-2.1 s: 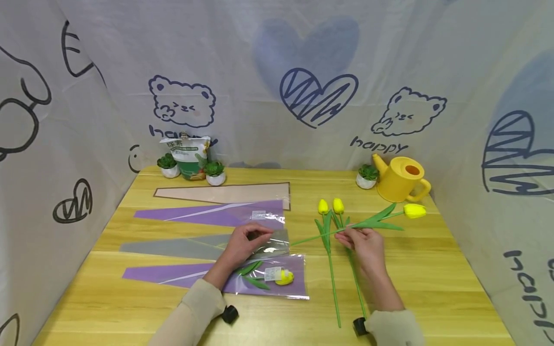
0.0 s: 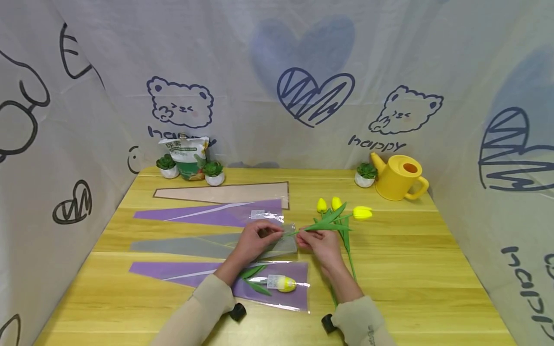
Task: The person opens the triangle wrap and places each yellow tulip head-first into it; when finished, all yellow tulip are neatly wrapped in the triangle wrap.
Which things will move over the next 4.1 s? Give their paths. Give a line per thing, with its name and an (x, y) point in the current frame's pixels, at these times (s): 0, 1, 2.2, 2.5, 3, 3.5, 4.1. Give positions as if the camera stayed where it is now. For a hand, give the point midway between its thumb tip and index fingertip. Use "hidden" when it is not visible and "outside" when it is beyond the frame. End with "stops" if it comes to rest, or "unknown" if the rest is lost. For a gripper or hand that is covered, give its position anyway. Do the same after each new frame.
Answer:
yellow tulip: (322, 225) (318, 225) (323, 233) (316, 236) stops
right hand: (297, 229) (294, 229) (298, 234) (318, 222) (348, 213) (339, 225) (337, 231)

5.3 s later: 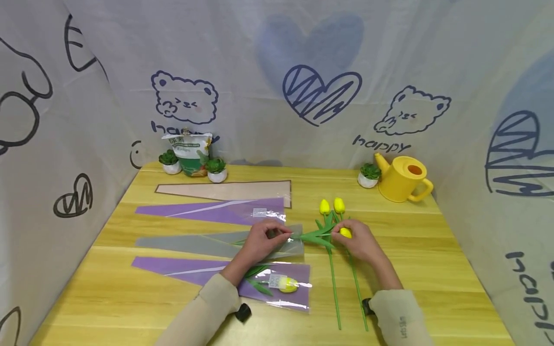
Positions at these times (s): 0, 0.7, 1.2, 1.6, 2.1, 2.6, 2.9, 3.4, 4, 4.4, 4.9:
yellow tulip: (312, 236) (301, 236) (295, 238) (292, 239) (289, 240) (288, 239) (289, 239) (288, 239) (282, 237) stops
gray triangle wrap: (229, 244) (231, 243) (234, 243) (235, 244) (236, 243) stops
right hand: (328, 232) (315, 231) (309, 233) (305, 234) (304, 235) (308, 226) (318, 225) (316, 227) (308, 230) (306, 233) (303, 233)

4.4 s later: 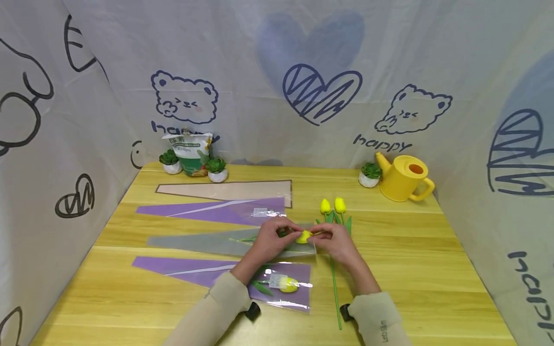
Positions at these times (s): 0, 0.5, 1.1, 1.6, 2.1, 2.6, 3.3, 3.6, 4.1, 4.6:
yellow tulip: (281, 236) (281, 238) (280, 237) (280, 237) (275, 239) (274, 239) (269, 239) stops
left hand: (300, 230) (300, 231) (298, 232) (294, 233) (285, 238) (285, 240) (284, 240) (285, 238) (275, 206) (277, 210)
right hand: (306, 233) (303, 233) (303, 228) (306, 229) (305, 236) (305, 237) (323, 229) (337, 227) (351, 243) (347, 248)

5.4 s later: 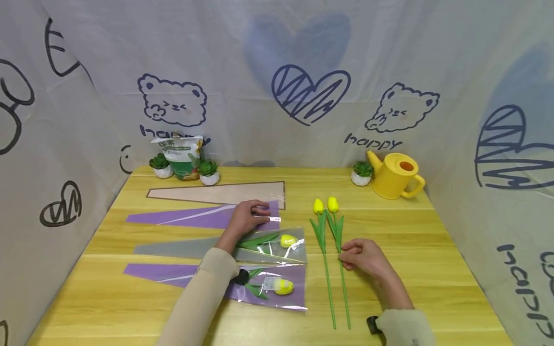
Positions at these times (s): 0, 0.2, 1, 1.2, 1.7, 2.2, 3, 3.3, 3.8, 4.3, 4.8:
yellow tulip: (338, 238) (339, 238) (338, 236) (339, 236) (338, 236) (338, 237) (359, 221) (388, 219) (387, 218) (380, 206) (377, 206)
right hand: (336, 250) (335, 250) (336, 252) (336, 252) (337, 253) (337, 250) (347, 231) (356, 221) (353, 215) (349, 206) (344, 202)

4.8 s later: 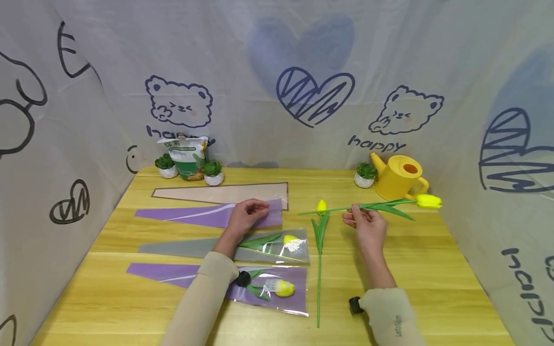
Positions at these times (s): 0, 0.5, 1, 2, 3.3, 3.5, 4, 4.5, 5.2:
yellow tulip: (379, 206) (360, 205) (347, 209) (327, 211) (318, 209) (318, 209) (322, 209) (327, 217) (322, 218)
purple triangle wrap: (221, 215) (225, 218) (227, 218) (229, 220) (238, 220) stops
left hand: (268, 207) (273, 210) (275, 211) (278, 211) (286, 210) stops
right hand: (347, 204) (331, 203) (321, 208) (302, 210) (294, 210) (295, 210) (299, 210) (298, 213) (334, 199)

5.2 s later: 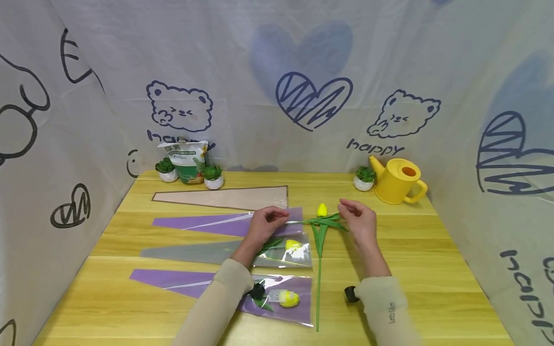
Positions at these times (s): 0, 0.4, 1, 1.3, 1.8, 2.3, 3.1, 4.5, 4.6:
yellow tulip: (321, 221) (321, 221) (322, 223) (322, 223) (321, 222) (313, 220) (301, 221) (293, 222) (293, 222)
right hand: (334, 202) (346, 207) (339, 218) (339, 220) (339, 218) (331, 215) (314, 217) (309, 214) (313, 211)

